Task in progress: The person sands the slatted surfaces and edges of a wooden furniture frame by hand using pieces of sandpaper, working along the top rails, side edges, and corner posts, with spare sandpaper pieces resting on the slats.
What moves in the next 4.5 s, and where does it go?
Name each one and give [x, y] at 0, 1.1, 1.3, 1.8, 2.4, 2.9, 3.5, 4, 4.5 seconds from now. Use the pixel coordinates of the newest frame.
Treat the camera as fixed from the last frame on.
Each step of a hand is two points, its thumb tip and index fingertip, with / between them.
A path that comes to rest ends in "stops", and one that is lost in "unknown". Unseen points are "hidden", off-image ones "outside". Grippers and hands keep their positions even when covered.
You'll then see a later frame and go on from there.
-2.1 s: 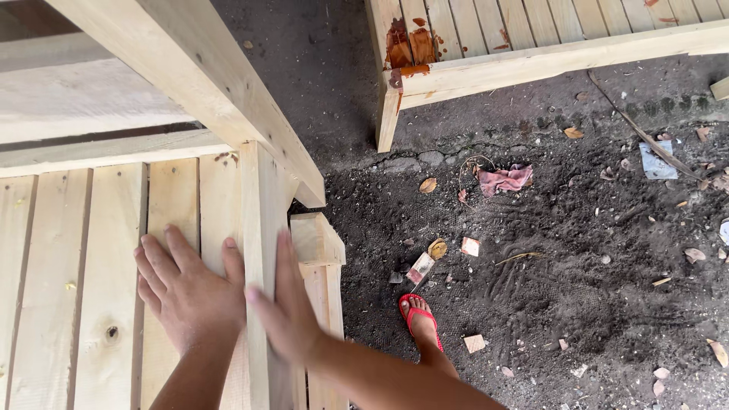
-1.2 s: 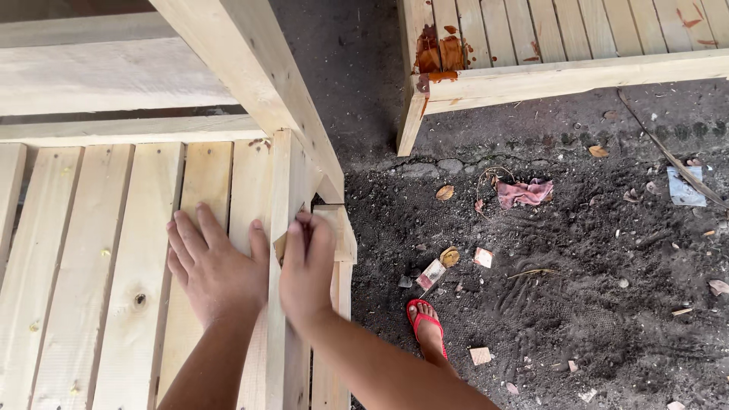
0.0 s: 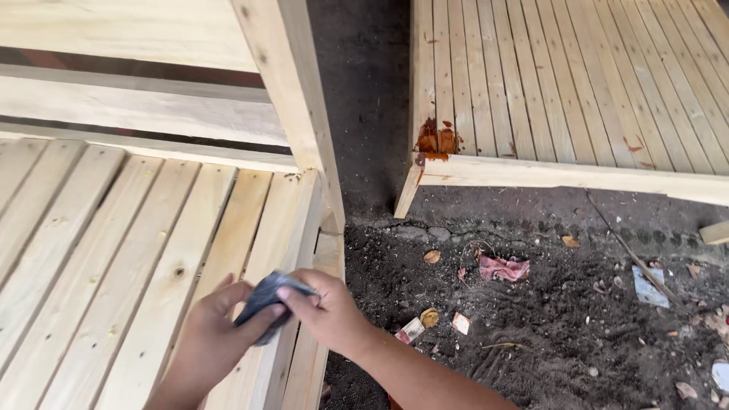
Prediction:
folded sandpaper piece, dark grey with tan backing: [269, 303] [276, 272] [277, 267] outside [280, 269] [277, 298] [279, 299] [268, 344] [243, 382]
left hand: [265, 314]/[266, 297] [297, 211]/[296, 213] [282, 277]/[278, 279] outside [282, 251]/[254, 268] [270, 293]/[253, 329] [276, 304]/[264, 321] [267, 340]/[256, 372] [247, 339]/[213, 354]
right hand: [288, 292]/[281, 281] [339, 213]/[327, 205] [299, 235]/[283, 231] [249, 299]/[218, 298] [192, 262]/[183, 313] [188, 282]/[184, 341] [200, 291]/[186, 343] [205, 292]/[188, 343] [192, 276]/[171, 331]

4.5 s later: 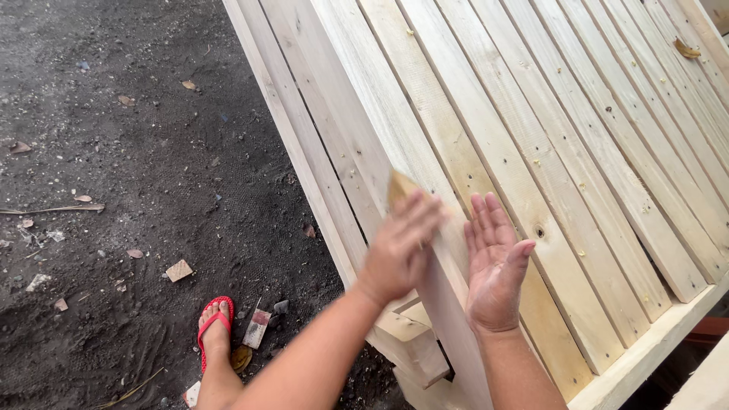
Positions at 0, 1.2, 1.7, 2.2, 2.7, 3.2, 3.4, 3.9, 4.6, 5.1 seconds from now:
folded sandpaper piece, dark grey with tan backing: [404, 194] outside [321, 37] [456, 290] [424, 317] [368, 206] [358, 188] [370, 203] [388, 217] [375, 196]
left hand: [428, 226]/[447, 197] [325, 14]/[333, 11] [335, 71]/[352, 65] [428, 317]/[465, 332] [462, 293]/[447, 318] [444, 221]/[482, 221] [437, 218]/[474, 217] stops
right hand: [535, 241]/[488, 196] [394, 145]/[420, 128] [392, 155]/[448, 146] [388, 322]/[430, 338] [389, 312]/[413, 324] [359, 186]/[374, 232] [354, 164]/[364, 211] [381, 167]/[372, 229] [415, 149]/[383, 229] [401, 130]/[370, 214]

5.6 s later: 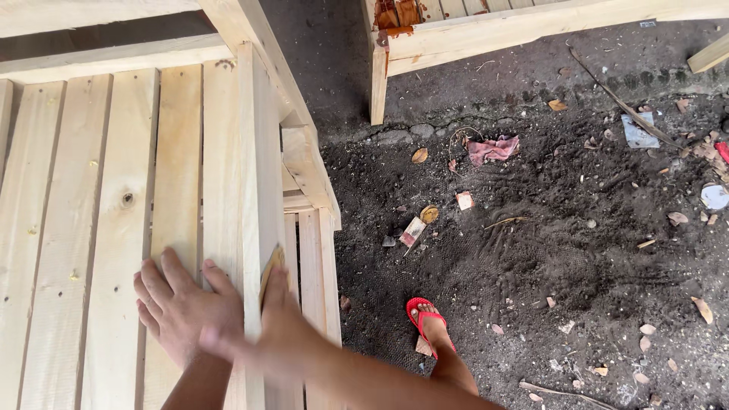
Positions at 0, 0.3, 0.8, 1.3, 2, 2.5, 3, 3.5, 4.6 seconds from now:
folded sandpaper piece, dark grey with tan backing: [271, 277] [260, 283] [261, 253] [271, 222] [276, 186] [281, 203] [279, 248] [295, 247] [270, 349]
right hand: [214, 321]/[286, 268] [199, 331]/[269, 258] [200, 317]/[277, 241] [224, 258]/[286, 221] [240, 201]/[274, 181] [281, 185]/[259, 194] [279, 238]/[278, 224] [283, 244]/[270, 262] [242, 374]/[269, 305]

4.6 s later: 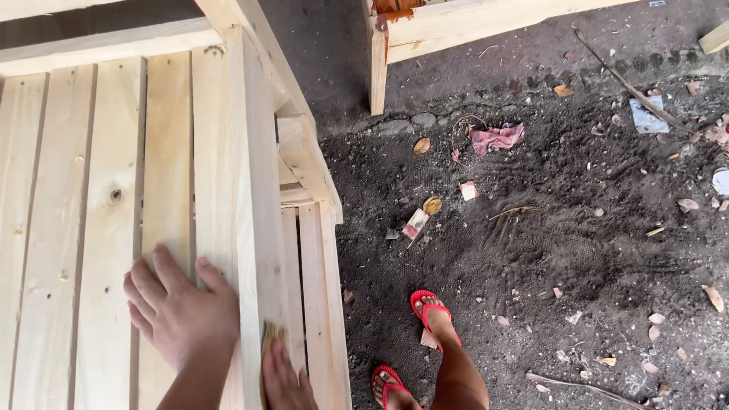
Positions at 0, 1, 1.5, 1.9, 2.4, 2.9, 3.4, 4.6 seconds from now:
folded sandpaper piece, dark grey with tan backing: [271, 347] [283, 340] [274, 266] [277, 245] [277, 257] [278, 285] [279, 357] [279, 321]
left hand: [205, 262]/[153, 247] [204, 256]/[157, 242] [204, 255]/[154, 241] [205, 254]/[156, 241] [208, 256]/[159, 241] [212, 255]/[162, 240] stops
right hand: [243, 374]/[269, 302] [244, 378]/[292, 306] [212, 317]/[284, 247] [209, 281]/[281, 221] [225, 304]/[286, 239] [250, 326]/[290, 261] outside/[278, 285] [239, 380]/[287, 275]

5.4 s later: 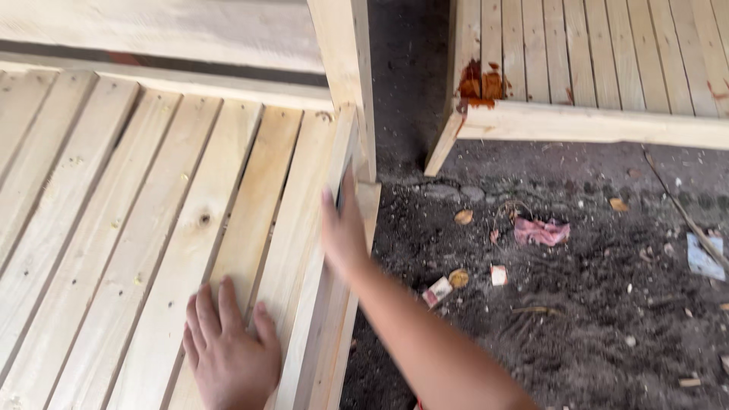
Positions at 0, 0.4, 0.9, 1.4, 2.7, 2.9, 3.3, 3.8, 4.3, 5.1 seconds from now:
folded sandpaper piece, dark grey with tan backing: [343, 189] [342, 183] [347, 153] [332, 135] outside outside outside [265, 346] outside outside
left hand: [261, 305]/[222, 280] [251, 317]/[217, 296] [264, 321]/[230, 298] [258, 300]/[223, 289] outside outside outside [240, 319]/[271, 372] outside outside
right hand: [319, 197]/[346, 174] [298, 206]/[348, 178] [319, 185]/[344, 144] [317, 194]/[310, 142] outside outside outside outside outside outside

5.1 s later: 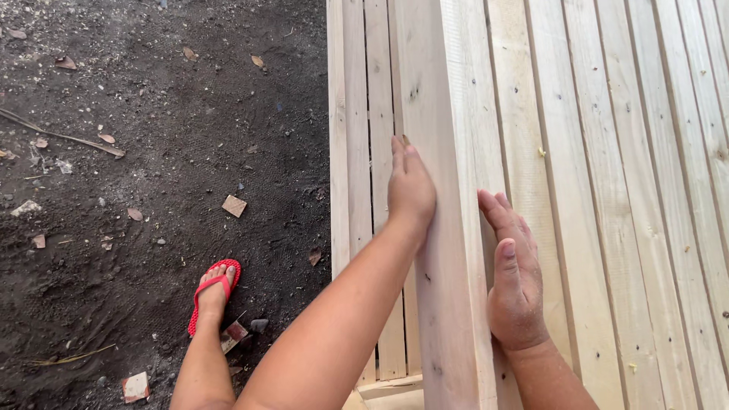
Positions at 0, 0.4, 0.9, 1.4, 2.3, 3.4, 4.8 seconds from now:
folded sandpaper piece, dark grey with tan backing: [403, 143] [444, 238] [467, 257] [454, 328] [424, 56] [440, 176] [427, 151]
left hand: [412, 162]/[396, 150] [446, 246]/[426, 207] [466, 263]/[446, 213] [453, 323]/[437, 274] [431, 76]/[426, 31] [467, 183]/[454, 147] [451, 127]/[434, 106]
right hand: [508, 238]/[484, 196] [506, 236]/[483, 197] [494, 239]/[479, 204] [493, 239]/[476, 205] [471, 171]/[481, 132] [468, 71]/[472, 44] [469, 93]/[453, 82]

